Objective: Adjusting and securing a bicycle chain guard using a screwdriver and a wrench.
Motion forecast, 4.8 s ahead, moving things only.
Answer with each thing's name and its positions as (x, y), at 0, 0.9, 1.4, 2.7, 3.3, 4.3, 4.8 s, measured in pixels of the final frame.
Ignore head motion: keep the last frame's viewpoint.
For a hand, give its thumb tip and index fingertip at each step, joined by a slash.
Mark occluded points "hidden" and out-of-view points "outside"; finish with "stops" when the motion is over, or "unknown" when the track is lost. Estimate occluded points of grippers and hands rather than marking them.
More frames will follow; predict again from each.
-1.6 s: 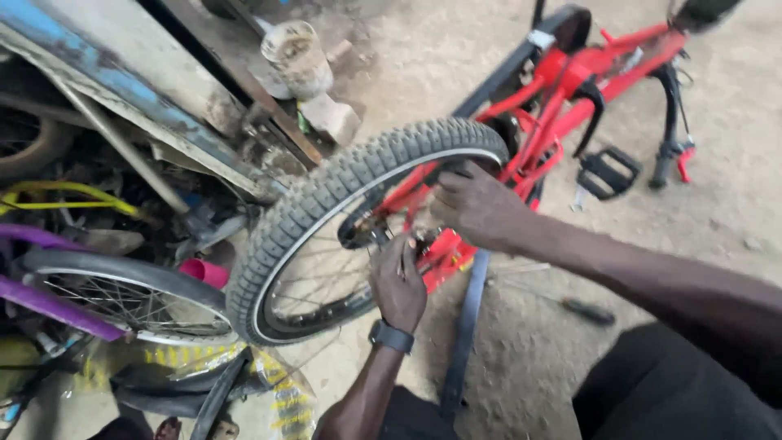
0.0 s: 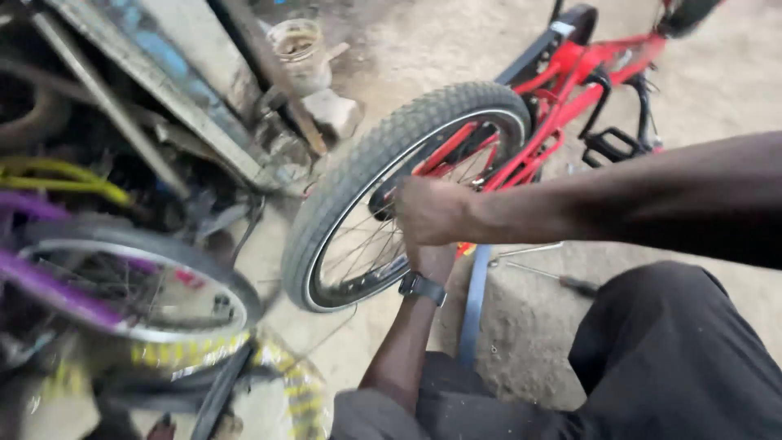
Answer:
small silver open-ended wrench: hidden (442, 253) (450, 237) (442, 229) stops
left hand: (430, 242)/(428, 237) (428, 225)/(437, 215) (426, 229)/(435, 213) (422, 235)/(426, 213) (424, 233)/(424, 211) (427, 243)/(424, 220) (422, 234)/(421, 216)
right hand: (419, 230)/(422, 232) (444, 251)/(437, 244) (455, 244)/(447, 228) (431, 236)/(444, 219) (434, 234)/(440, 218) (442, 239)/(449, 221) (437, 234)/(442, 223)

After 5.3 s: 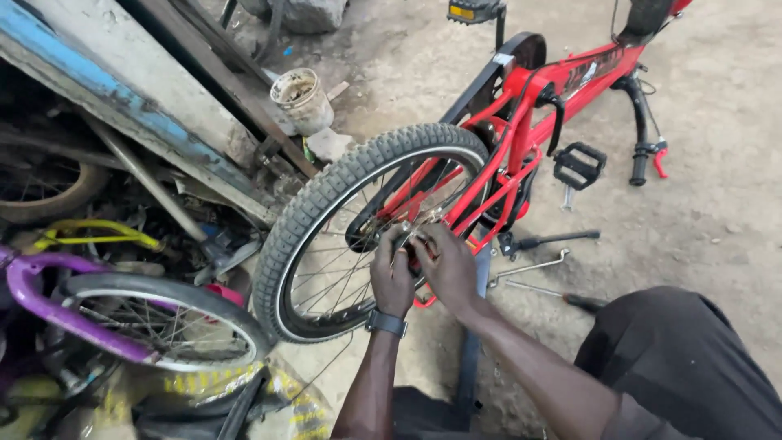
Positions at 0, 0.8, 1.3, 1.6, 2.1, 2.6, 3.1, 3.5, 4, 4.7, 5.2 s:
small silver open-ended wrench: (419, 237) (427, 230) (416, 219) (415, 216) (413, 216) (416, 217) (443, 236) (442, 245) (512, 238) (437, 250) (458, 228)
left hand: (403, 249)/(405, 225) (410, 241)/(408, 219) (418, 237)/(403, 226) (413, 231)/(406, 228) (411, 234)/(402, 228) (411, 235)/(405, 233) (414, 239)/(407, 226) (402, 244)/(406, 222) (390, 243)/(395, 216) (389, 233)/(395, 217) (392, 243)/(400, 227)
right hand: (411, 246)/(419, 234) (422, 242)/(426, 219) (422, 222)/(420, 217) (421, 233)/(425, 218) (421, 222)/(429, 221) (424, 221)/(432, 222) (450, 246)/(443, 248) (454, 265)/(441, 262) (488, 259)/(480, 266) (448, 275)/(447, 267) (454, 253)/(441, 229)

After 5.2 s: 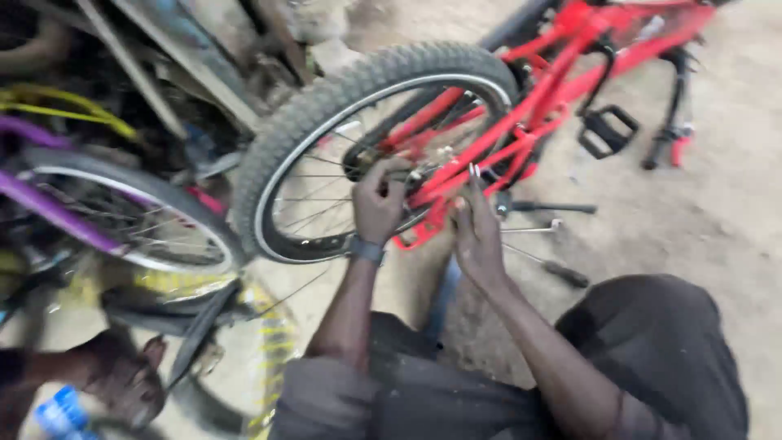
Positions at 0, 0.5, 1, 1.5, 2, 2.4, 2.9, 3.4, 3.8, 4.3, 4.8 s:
small silver open-ended wrench: (474, 178) (434, 164) (433, 162) (464, 166) (436, 177) (433, 173) (430, 176) (424, 172) (454, 154) (429, 167) (437, 156)
left hand: (398, 183)/(410, 167) (414, 189)/(411, 162) (422, 189)/(414, 160) (405, 181)/(420, 166) (410, 183)/(426, 160) (409, 183)/(426, 157) (407, 184)/(426, 157) (406, 183)/(419, 154) (408, 182)/(414, 161) (420, 179)/(413, 166) (411, 182)/(405, 173)
right hand: (463, 205)/(455, 177) (443, 170)/(427, 150) (433, 166)/(444, 162) (469, 186)/(455, 182) (433, 185)/(434, 198) (429, 182)/(430, 202) (430, 186)/(427, 200) (425, 180)/(427, 188) (446, 168)/(444, 169) (444, 155)/(424, 153) (447, 153)/(438, 148)

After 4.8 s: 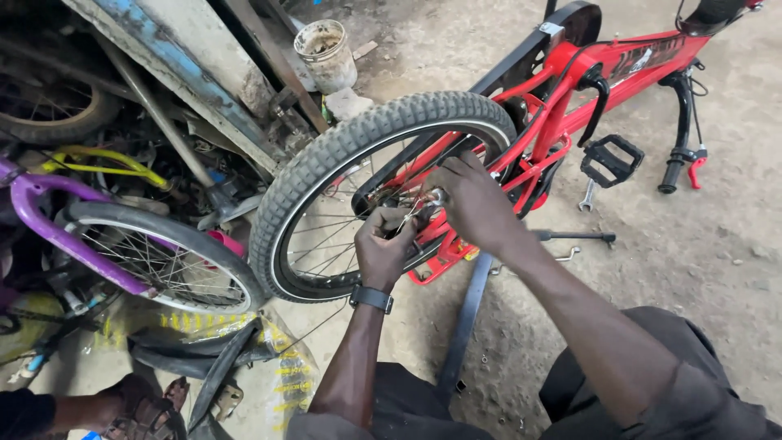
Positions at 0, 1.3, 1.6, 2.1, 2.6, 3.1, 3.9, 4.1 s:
small silver open-ended wrench: (433, 199) (475, 194) (481, 200) (494, 209) (507, 192) (487, 197) (494, 197) (499, 194)
thin brake cable with coil spring: (409, 216) (431, 206) (419, 212) (425, 215) (416, 213) stops
left hand: (412, 222)/(406, 214) (442, 225)/(425, 201) (411, 213)/(419, 216) (413, 211)/(425, 222) (406, 209)/(413, 223) (410, 212)/(416, 225) (405, 208)/(415, 218) (407, 210)/(416, 217)
right hand: (441, 195)/(433, 192) (441, 206)/(441, 185) (450, 200)/(443, 195) (459, 214)/(449, 207) (480, 195)/(474, 190) (465, 201)/(468, 209) (472, 204)/(468, 202) (476, 193)/(474, 198)

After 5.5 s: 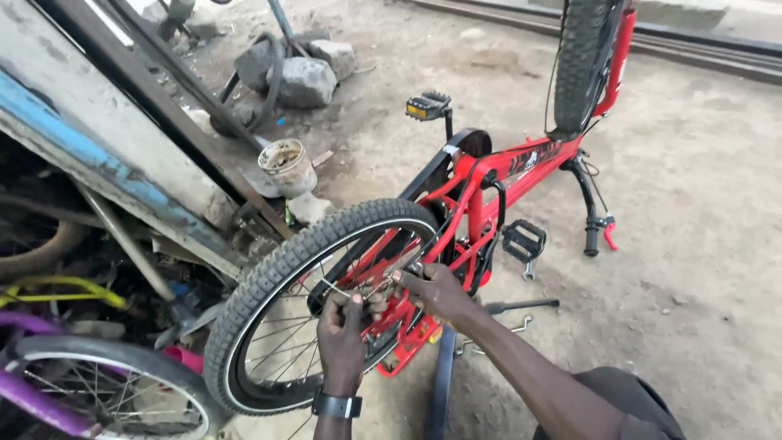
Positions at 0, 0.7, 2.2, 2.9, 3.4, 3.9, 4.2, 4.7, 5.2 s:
small silver open-ended wrench: (419, 274) (420, 278) (415, 297) (405, 317) (401, 324) (395, 316) (402, 308) (397, 307) (390, 323)
small brass cable bracket: (391, 284) (386, 284) (385, 288) (371, 309) (365, 331) (337, 336) (321, 340) (328, 338) (330, 339)
thin brake cable with coil spring: (365, 297) (366, 296) (361, 302) (358, 308) (350, 323) (362, 311) (361, 299) (355, 305) (343, 307)
left hand: (358, 298)/(362, 302) (353, 301)/(357, 298) (284, 327)/(279, 321) (321, 309)/(323, 303) (323, 314)/(325, 313) (340, 309)/(333, 310) (306, 319)/(305, 318) (319, 320)/(320, 318) (323, 319)/(322, 316)
right hand: (397, 275)/(396, 286) (393, 292)/(391, 283) (390, 283)/(386, 292) (379, 299)/(374, 301) (368, 317)/(363, 312) (358, 324)/(358, 312) (367, 299)/(361, 298) (363, 301)/(354, 296) (370, 291)/(355, 288)

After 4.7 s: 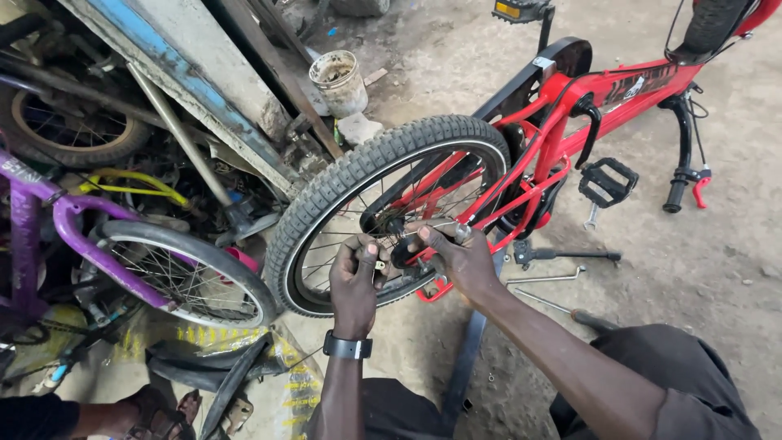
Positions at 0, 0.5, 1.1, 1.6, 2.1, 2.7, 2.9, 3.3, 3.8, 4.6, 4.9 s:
small silver open-ended wrench: (459, 241) (450, 257) (445, 261) (448, 260) (446, 260) (458, 267) (458, 269) (452, 266) (459, 269) (476, 254) (486, 248)
small brass cable bracket: (380, 264) (382, 266) (379, 267) (384, 266) (387, 267) (396, 266) (403, 270) (418, 274) (419, 265) (431, 268) (416, 258)
thin brake cable with coil spring: (412, 233) (399, 234) (402, 239) (405, 240) (408, 239) (415, 237) (422, 241) (419, 243) (428, 237) (436, 245) (447, 235)
left hand: (371, 245)/(372, 243) (376, 244)/(375, 240) (372, 249)/(372, 241) (380, 246)/(380, 237) (385, 247)/(385, 236) (391, 250)/(393, 237) (398, 251)/(400, 239) (416, 256)/(413, 240) (412, 248)/(412, 239) (425, 254)/(426, 246) (406, 246)/(409, 240)
right hand: (422, 229)/(413, 224) (431, 220)/(413, 216) (424, 230)/(400, 226) (431, 231)/(401, 230) (432, 231)/(403, 227) (440, 227)/(407, 229) (450, 222)/(414, 235) (441, 221)/(405, 228) (429, 245)/(416, 250) (445, 259)/(436, 247) (459, 245)/(448, 233)

